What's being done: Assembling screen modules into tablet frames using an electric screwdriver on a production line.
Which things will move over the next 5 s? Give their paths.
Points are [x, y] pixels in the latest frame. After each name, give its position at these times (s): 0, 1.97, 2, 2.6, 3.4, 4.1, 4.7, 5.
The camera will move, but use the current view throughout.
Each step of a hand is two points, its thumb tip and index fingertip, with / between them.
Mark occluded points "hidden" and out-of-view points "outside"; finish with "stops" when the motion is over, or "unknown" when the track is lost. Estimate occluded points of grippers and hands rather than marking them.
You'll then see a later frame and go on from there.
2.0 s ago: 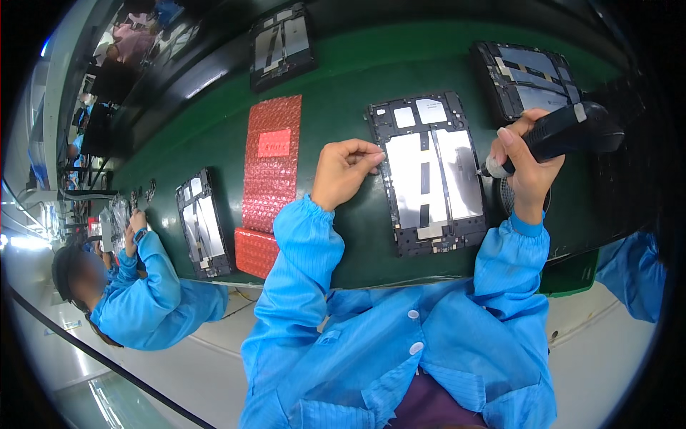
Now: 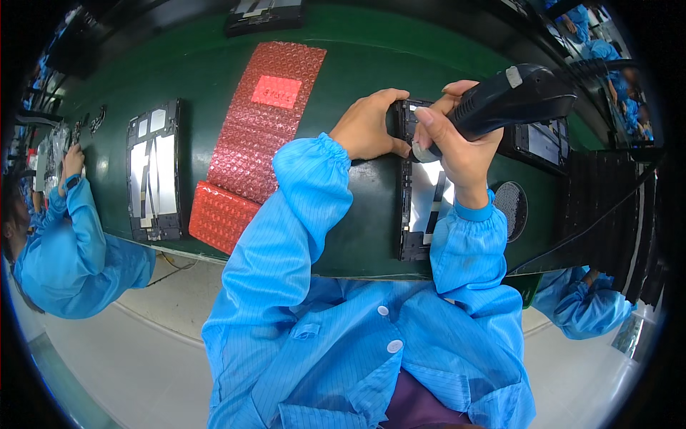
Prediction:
black electric screwdriver: [495, 105] [572, 182] [572, 182] [591, 187] [521, 116] [533, 124] stops
left hand: [404, 153]/[402, 98] [389, 155]/[394, 94] [390, 154]/[395, 93] [407, 160]/[413, 111] [422, 158]/[420, 117] [415, 164]/[430, 137] [422, 177]/[424, 166] [422, 176]/[421, 165]
right hand: [420, 112]/[438, 89] [538, 163]/[548, 159] [539, 164]/[548, 159] [572, 172]/[583, 146] [444, 120]/[463, 91] [469, 117]/[491, 87] unknown

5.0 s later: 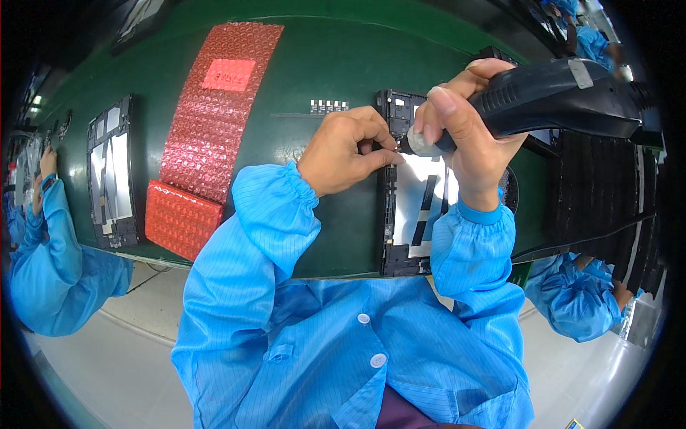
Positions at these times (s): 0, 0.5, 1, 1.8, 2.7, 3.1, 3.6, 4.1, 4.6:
black electric screwdriver: [527, 100] [527, 104] [524, 109] [511, 105] [507, 103] [514, 111] [513, 115] [505, 134] [508, 137]
left hand: [394, 160]/[391, 148] [388, 159]/[388, 148] [388, 161]/[386, 151] [373, 166]/[388, 155] [370, 148]/[383, 136] [374, 140]/[379, 121] stops
right hand: [437, 94]/[466, 57] [433, 96]/[464, 61] [430, 103]/[461, 64] [417, 103]/[442, 71] [402, 108]/[429, 77] [411, 107]/[442, 65] [412, 122]/[440, 77] [396, 141]/[430, 96] [401, 143]/[435, 98]

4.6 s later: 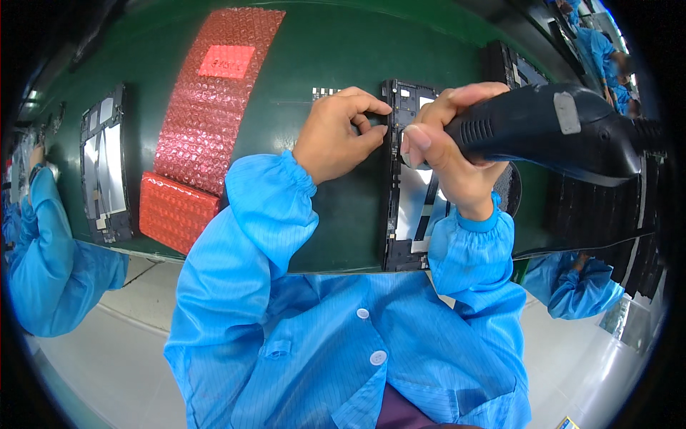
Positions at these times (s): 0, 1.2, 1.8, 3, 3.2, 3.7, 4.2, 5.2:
black electric screwdriver: [522, 129] [552, 163] [534, 144] [521, 142] [534, 145] [564, 162] [563, 160] [577, 168]
black tablet frame with silver screen: [430, 177] outside outside stops
black tablet frame with silver screen: [106, 165] [106, 165] [106, 165] [87, 150] [256, 130] [416, 151] stops
left hand: [382, 131]/[387, 111] [377, 51]/[378, 31] [255, 78]/[238, 46] [71, 183]/[71, 164] [189, 157]/[191, 122] [328, 142]/[320, 125] [304, 107]/[293, 86] [246, 125]/[236, 110]
right hand: [409, 131]/[446, 85] [505, 144]/[533, 129] [483, 134]/[505, 115] [485, 126]/[499, 109] [497, 127]/[512, 110] [540, 136]/[556, 128] [528, 136]/[545, 126] [553, 148]/[569, 136]

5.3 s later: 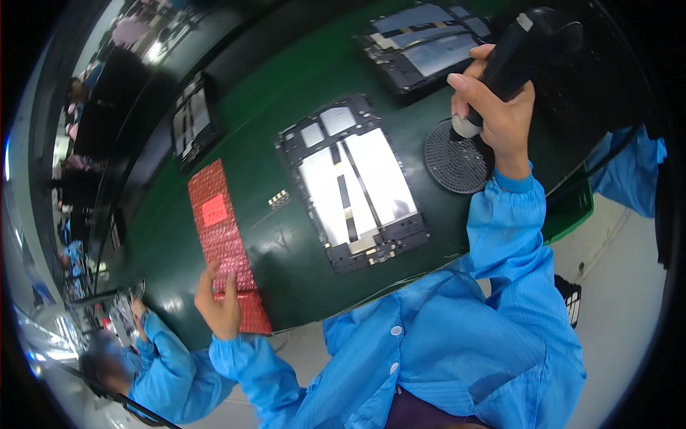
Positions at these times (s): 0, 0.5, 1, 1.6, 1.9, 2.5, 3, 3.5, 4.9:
black electric screwdriver: [509, 66] [479, 69] [474, 63] [460, 62] [486, 75] [389, 70] [303, 101] [286, 110] [288, 121]
clear strip of small metal parts: [279, 201] [279, 201] [279, 201] [279, 201] [279, 201] [284, 179] hidden hidden hidden
left hand: [234, 272]/[225, 266] [230, 290]/[231, 293] [370, 249]/[361, 250] [350, 250]/[344, 248] [281, 222]/[272, 205] [274, 183]/[273, 178] [318, 185]/[319, 182] [321, 183]/[316, 177] [318, 178]/[310, 179]
right hand: [454, 81]/[466, 55] [434, 83]/[446, 63] [425, 87]/[439, 68] [411, 87]/[423, 68] [428, 86]/[444, 62] [332, 110]/[336, 64] [268, 152]/[266, 115] [256, 167]/[255, 135] [260, 177]/[253, 149]

